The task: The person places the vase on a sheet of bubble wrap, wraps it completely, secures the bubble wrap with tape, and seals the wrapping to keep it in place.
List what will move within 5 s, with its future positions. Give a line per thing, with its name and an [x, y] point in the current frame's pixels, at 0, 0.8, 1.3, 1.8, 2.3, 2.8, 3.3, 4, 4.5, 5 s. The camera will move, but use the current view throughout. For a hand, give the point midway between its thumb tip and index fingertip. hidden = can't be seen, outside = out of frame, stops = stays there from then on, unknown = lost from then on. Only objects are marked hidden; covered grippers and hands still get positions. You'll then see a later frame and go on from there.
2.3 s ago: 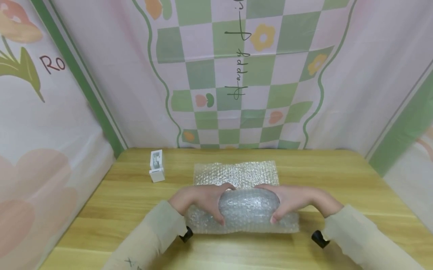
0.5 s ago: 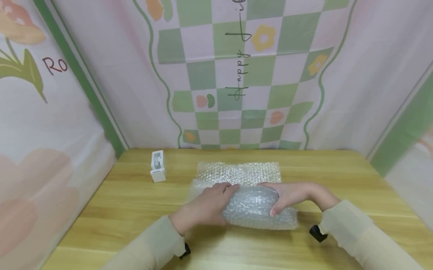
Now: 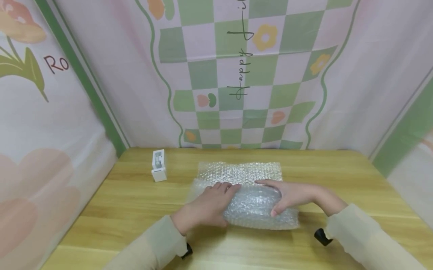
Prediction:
right hand: [273, 195] [276, 205] [277, 205] [278, 206] [278, 203] [279, 198] [278, 195] [280, 198] [278, 193] [272, 209]

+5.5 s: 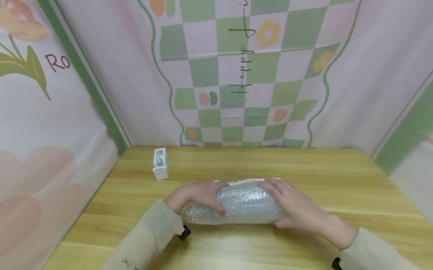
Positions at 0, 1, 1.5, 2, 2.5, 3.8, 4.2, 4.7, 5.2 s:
vase in clear bubble wrap: [246, 202] [246, 201] [247, 199] [247, 198] [247, 197] [246, 199] [245, 196] stops
right hand: [274, 203] [276, 200] [275, 198] [275, 196] [273, 194] [271, 192] [271, 188] [271, 185] [269, 184]

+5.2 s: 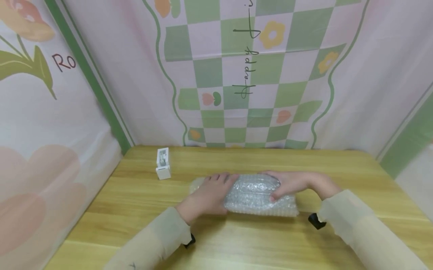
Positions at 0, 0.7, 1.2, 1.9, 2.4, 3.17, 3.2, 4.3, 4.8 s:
vase in clear bubble wrap: [248, 194] [250, 194] [250, 195] [250, 199] [250, 196] [250, 196] [250, 196] [254, 202] [254, 202]
right hand: [273, 185] [273, 192] [275, 193] [274, 194] [275, 188] [273, 188] [273, 188] [277, 193] [279, 191]

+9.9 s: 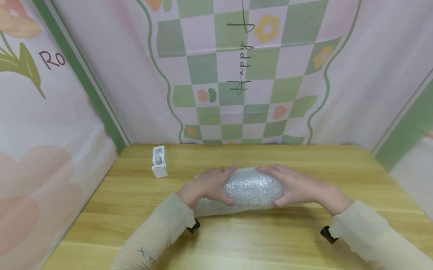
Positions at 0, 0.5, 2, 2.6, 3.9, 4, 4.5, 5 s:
vase in clear bubble wrap: [252, 189] [252, 197] [251, 196] [251, 195] [252, 201] stops
left hand: [245, 185] [245, 191] [245, 192] [245, 191] [246, 196] [246, 195] [245, 189] [243, 197]
right hand: [272, 186] [274, 192] [275, 186] [273, 192] [272, 195] [272, 196] [273, 195] [272, 199]

